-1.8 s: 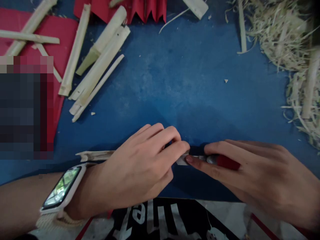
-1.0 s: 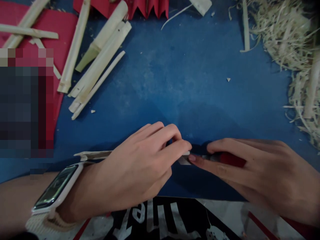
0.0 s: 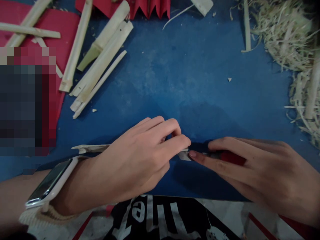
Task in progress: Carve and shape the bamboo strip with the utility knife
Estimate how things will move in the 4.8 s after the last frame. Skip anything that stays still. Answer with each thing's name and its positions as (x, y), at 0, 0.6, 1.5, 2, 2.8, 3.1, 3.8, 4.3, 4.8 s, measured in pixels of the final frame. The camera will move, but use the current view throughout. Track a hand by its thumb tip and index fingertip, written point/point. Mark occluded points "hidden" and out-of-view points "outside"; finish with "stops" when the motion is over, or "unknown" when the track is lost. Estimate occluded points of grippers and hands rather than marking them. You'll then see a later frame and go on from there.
short grooved bamboo strip: (131, 149) (131, 149) (132, 147) (132, 147) (132, 144) (133, 141) (133, 144) stops
red utility knife: (232, 158) (230, 158) (227, 158) (226, 158) (226, 154) (227, 146) (233, 150) (236, 148) (243, 144)
left hand: (163, 143)/(184, 148) (183, 148)/(183, 150) (180, 147)/(180, 151) (179, 146)/(180, 150) (180, 142)/(179, 144) (179, 139)/(176, 141) (175, 139)/(180, 141) (176, 141)/(182, 143) (173, 140)/(184, 135)
right hand: (211, 158)/(191, 156) (211, 158)/(190, 154) (207, 156)/(190, 151) (205, 151)/(197, 151) (197, 147)/(197, 148) (200, 140)/(194, 139) (217, 144)/(191, 143) (218, 144)/(201, 143) unknown

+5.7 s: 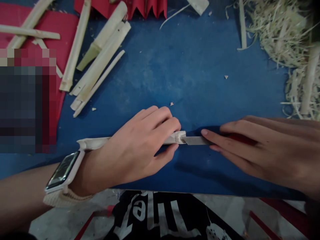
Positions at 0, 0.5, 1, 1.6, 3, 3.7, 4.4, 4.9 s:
short grooved bamboo strip: (132, 141) (131, 142) (138, 140) (141, 142) (145, 143) stops
red utility knife: (241, 139) (241, 137) (256, 117) (253, 119) hidden (233, 136) (229, 136) (228, 134)
left hand: (172, 135)/(174, 137) (163, 131)/(165, 140) (168, 132)/(176, 138) (168, 134)/(168, 146) (177, 155)/(163, 168) (179, 156)/(164, 166) (177, 154)/(165, 165) (176, 153)/(164, 165)
right hand: (215, 134)/(210, 138) (214, 135)/(210, 137) (233, 129)/(211, 129) (221, 135)/(211, 127) unknown

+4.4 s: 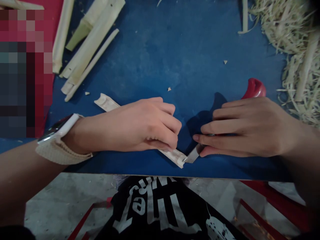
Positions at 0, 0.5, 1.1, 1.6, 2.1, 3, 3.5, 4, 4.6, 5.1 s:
red utility knife: (225, 122) (224, 121) (220, 116) (225, 122) (231, 122) (245, 125) (244, 126) (245, 112) (232, 121) (221, 120)
right hand: (198, 147)/(195, 141) (196, 147)/(195, 141) (193, 141)/(192, 133) (202, 149)/(197, 141) (201, 147)/(199, 143) (210, 154)/(216, 152) (209, 156)/(210, 146) (212, 147)/(203, 135) (200, 149)/(200, 141) (193, 146)/(194, 139)

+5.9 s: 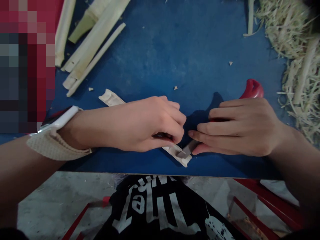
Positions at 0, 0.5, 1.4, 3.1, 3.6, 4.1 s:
red utility knife: (221, 119) (220, 120) (239, 116) hidden hidden (241, 106)
left hand: (175, 140)/(163, 150) (176, 142)/(162, 150) (174, 138)/(162, 149) (174, 138)/(164, 149) (174, 138)/(163, 149) (174, 133)/(166, 145)
right hand: (189, 140)/(195, 138) (187, 138)/(194, 136) (200, 141)/(205, 142) unknown

